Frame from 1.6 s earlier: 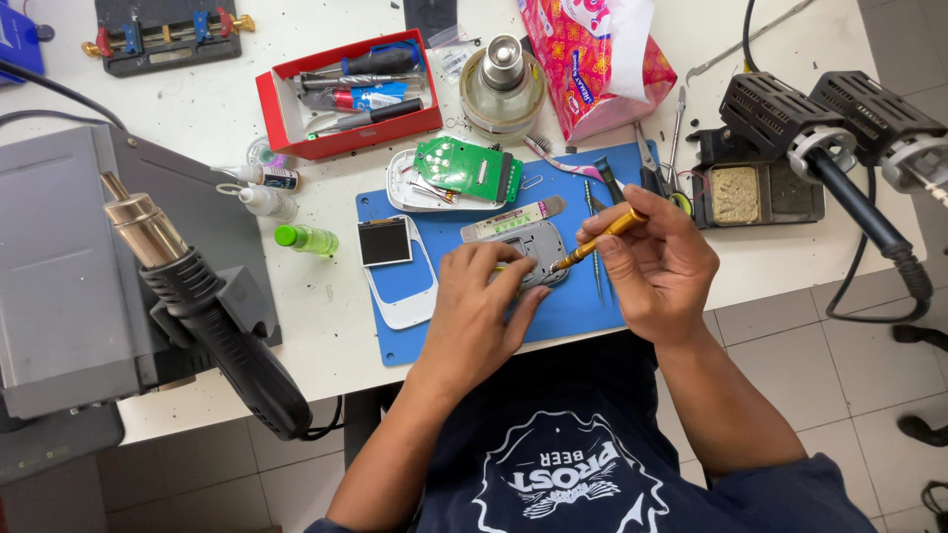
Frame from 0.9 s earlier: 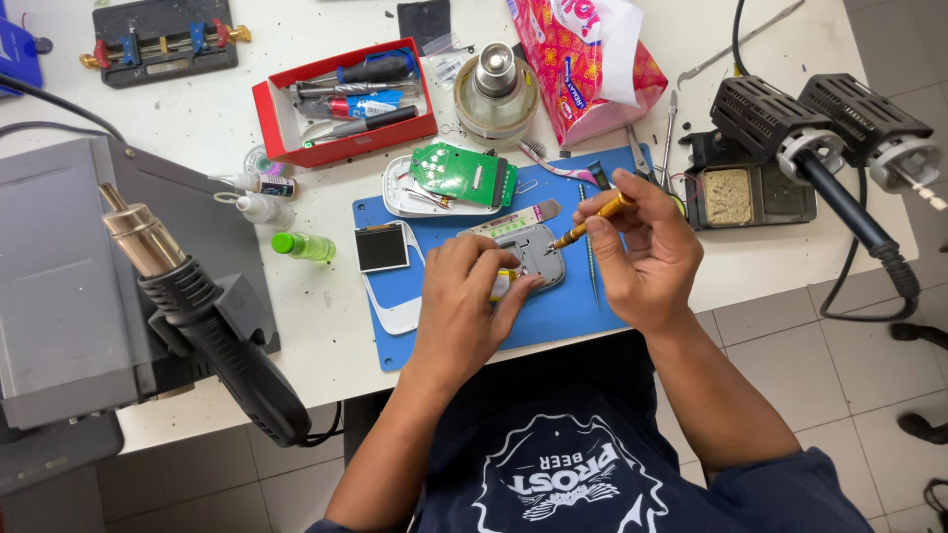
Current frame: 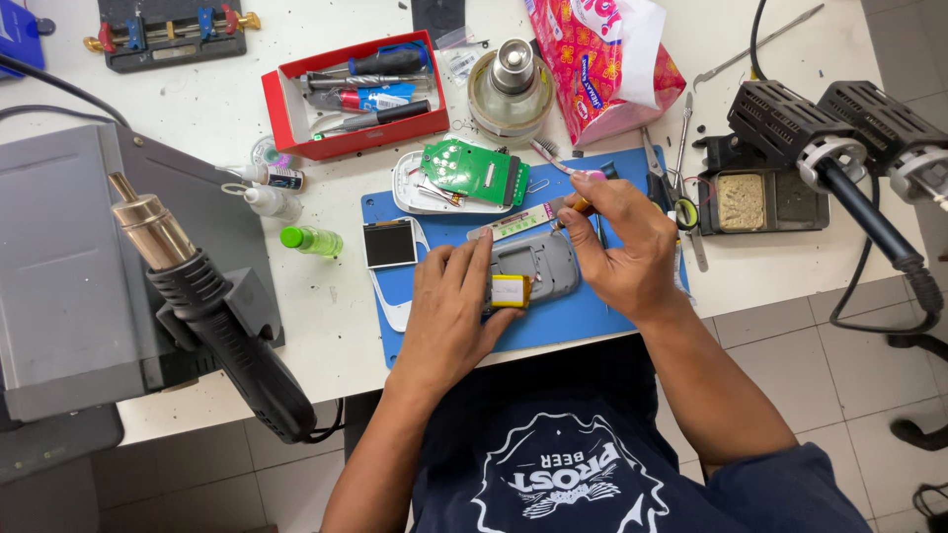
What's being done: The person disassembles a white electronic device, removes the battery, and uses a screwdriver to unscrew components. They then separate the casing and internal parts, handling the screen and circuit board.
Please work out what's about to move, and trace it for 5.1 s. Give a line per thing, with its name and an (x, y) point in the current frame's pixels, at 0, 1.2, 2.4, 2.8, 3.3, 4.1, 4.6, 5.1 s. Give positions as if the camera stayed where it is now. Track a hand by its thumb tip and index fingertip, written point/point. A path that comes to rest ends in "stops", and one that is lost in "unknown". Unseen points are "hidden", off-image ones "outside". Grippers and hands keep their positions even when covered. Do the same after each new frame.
left hand: (517, 309)/(489, 229) (527, 321)/(468, 233) stops
right hand: (564, 209)/(572, 178) (562, 232)/(563, 202) (580, 222)/(573, 191) (577, 221)/(567, 191) (578, 224)/(563, 192) (578, 222)/(578, 181) (589, 214)/(598, 169) (593, 211)/(605, 168)

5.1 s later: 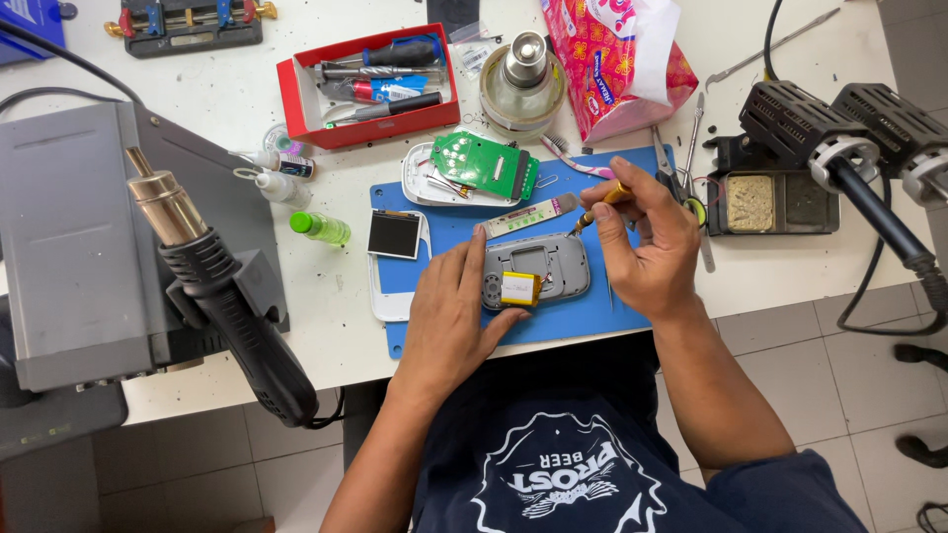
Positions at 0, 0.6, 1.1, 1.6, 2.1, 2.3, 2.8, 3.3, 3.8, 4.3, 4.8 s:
gold precision screwdriver: (601, 206) (589, 215) (587, 210) (601, 207) (576, 224) (565, 222) (514, 220) (477, 242) (467, 248) (477, 250) (475, 248)
grey handheld device casing with wired yellow battery: (533, 271) (532, 270) (533, 270) (533, 270) (537, 270) (533, 270) (515, 274) (497, 285) stops
left hand: (524, 311)/(480, 226) (522, 309)/(478, 226) (523, 310)/(481, 227) (523, 310)/(483, 228) (524, 273)/(523, 268) (500, 259)/(496, 262) (509, 307)/(476, 247) (508, 311)/(477, 255) stops
right hand: (602, 205)/(615, 162) (579, 221)/(584, 184) (578, 216)/(582, 179) (599, 206)/(616, 160) (576, 219)/(607, 164) (568, 215)/(599, 158) (508, 222)/(513, 179) (465, 244)/(456, 215) (472, 246)/(448, 243) (472, 252)/(446, 240) (474, 250)/(446, 234)

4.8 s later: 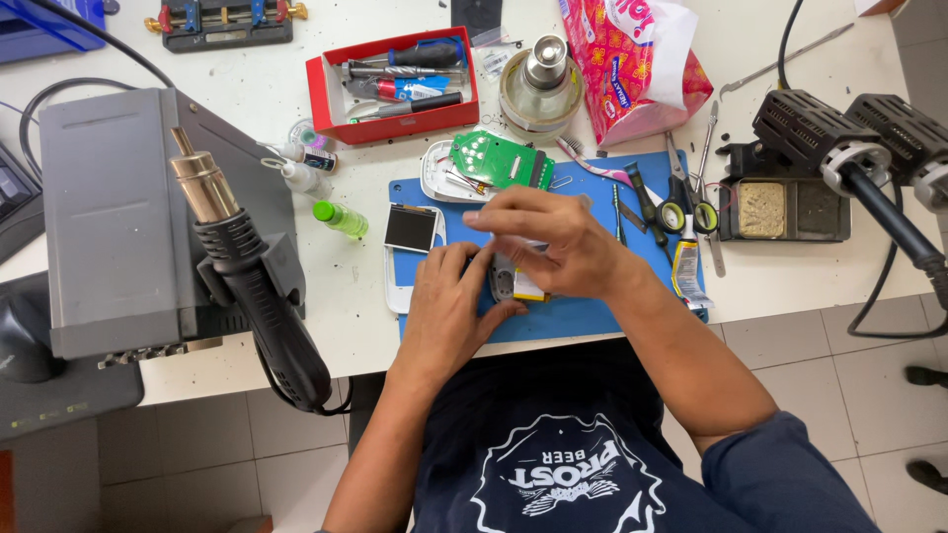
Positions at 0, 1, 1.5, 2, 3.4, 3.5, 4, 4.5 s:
gold precision screwdriver: (493, 237) (495, 229) (500, 224) (502, 215) (506, 210) (514, 209) (531, 197) (534, 197)
grey handheld device casing with wired yellow battery: (512, 278) (519, 276) (519, 280) (522, 278) (523, 270) (524, 268) (534, 268) (534, 270)
left hand: (524, 308)/(493, 250) (509, 309)/(493, 249) (502, 247)/(513, 225) (512, 238)/(501, 230) (492, 258)/(495, 236) (497, 259)/(495, 234) (495, 248)/(494, 244) (500, 242)/(493, 244)
right hand: (493, 239)/(467, 222) (494, 232)/(476, 211) (491, 234)/(479, 204) (500, 224)/(488, 194) (501, 218)/(494, 176) (504, 215)/(498, 172) (534, 195)/(547, 141) (541, 189)/(558, 137)

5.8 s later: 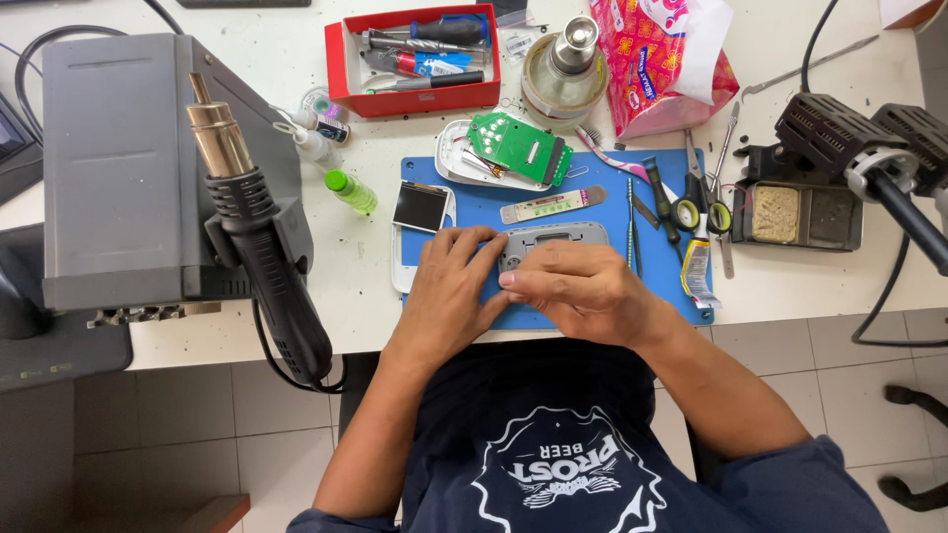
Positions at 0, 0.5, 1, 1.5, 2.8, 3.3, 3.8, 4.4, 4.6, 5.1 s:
right hand: (512, 285)/(501, 284) (518, 292)/(496, 298) (522, 283)/(505, 279) (521, 290)/(504, 284) (518, 281)/(495, 282) (521, 284)/(494, 288) (519, 282)/(495, 287) (515, 284)/(490, 274) (511, 285)/(490, 276) (504, 286)/(483, 274)

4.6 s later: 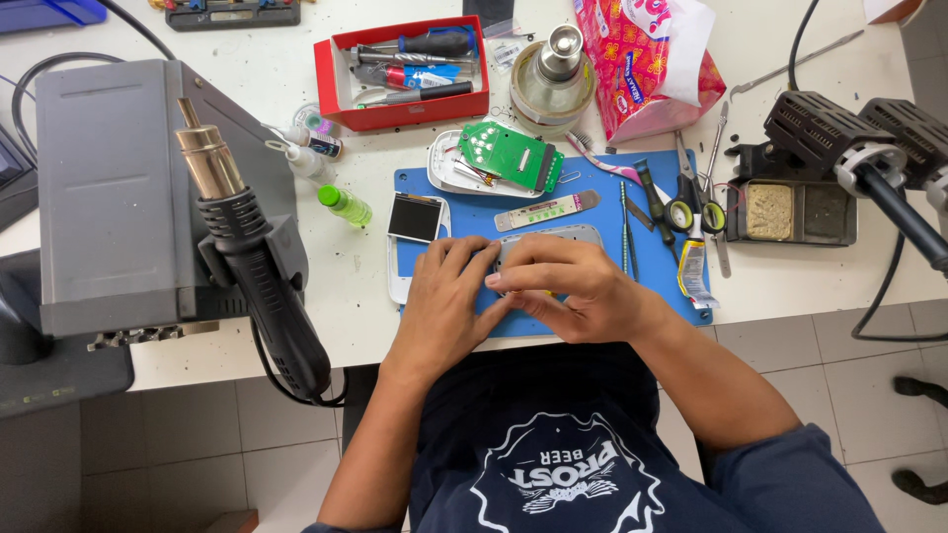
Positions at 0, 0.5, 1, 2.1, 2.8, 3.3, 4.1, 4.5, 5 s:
gold precision screwdriver: hidden hidden (532, 256) (554, 202) (545, 227) (551, 235) stops
grey handheld device casing with wired yellow battery: (544, 241) (545, 241) (537, 265) (548, 265) (528, 274) (524, 275) (525, 269) (525, 269) (523, 260)
left hand: (514, 297)/(499, 249) (514, 298)/(499, 248) (514, 300)/(499, 246) (529, 305)/(511, 238) (509, 292)/(491, 238) (498, 266)/(487, 227) (499, 248)/(482, 211) (525, 265)/(482, 209) (544, 302)/(471, 203)
right hand: (506, 294)/(485, 287) (499, 295)/(477, 285) (529, 254)/(526, 225) (564, 187)/(581, 168) (555, 224)/(554, 216) (556, 266)/(549, 261) (575, 300)/(561, 296) (575, 298)/(562, 292) (569, 294)/(556, 288)

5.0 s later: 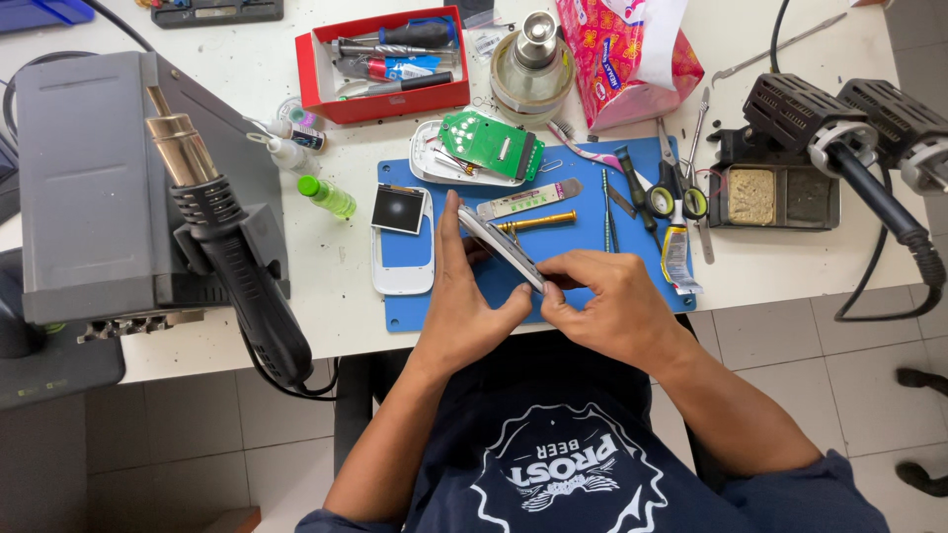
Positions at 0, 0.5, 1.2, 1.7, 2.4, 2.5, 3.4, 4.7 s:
gold precision screwdriver: (532, 222) (532, 222) (532, 222) (532, 222) (516, 243) (521, 241) (581, 211) (581, 211)
grey handheld device casing with wired yellow battery: (502, 249) (502, 250) (508, 258) (498, 271) (486, 283) (486, 282) (504, 267) (482, 290)
left hand: (524, 290)/(450, 193) (533, 298)/(455, 197) (516, 276)/(468, 197) (457, 253)/(462, 229) (440, 296)/(414, 215) (441, 296)/(413, 214) (464, 282)/(431, 191) (456, 284)/(457, 253)
right hand: (549, 282)/(535, 276) (546, 288)/(537, 284) (547, 293)/(536, 289) (540, 309)/(531, 297) (533, 258)/(531, 237) (539, 245)/(540, 232) (560, 233)/(569, 222) (481, 334)/(464, 251)

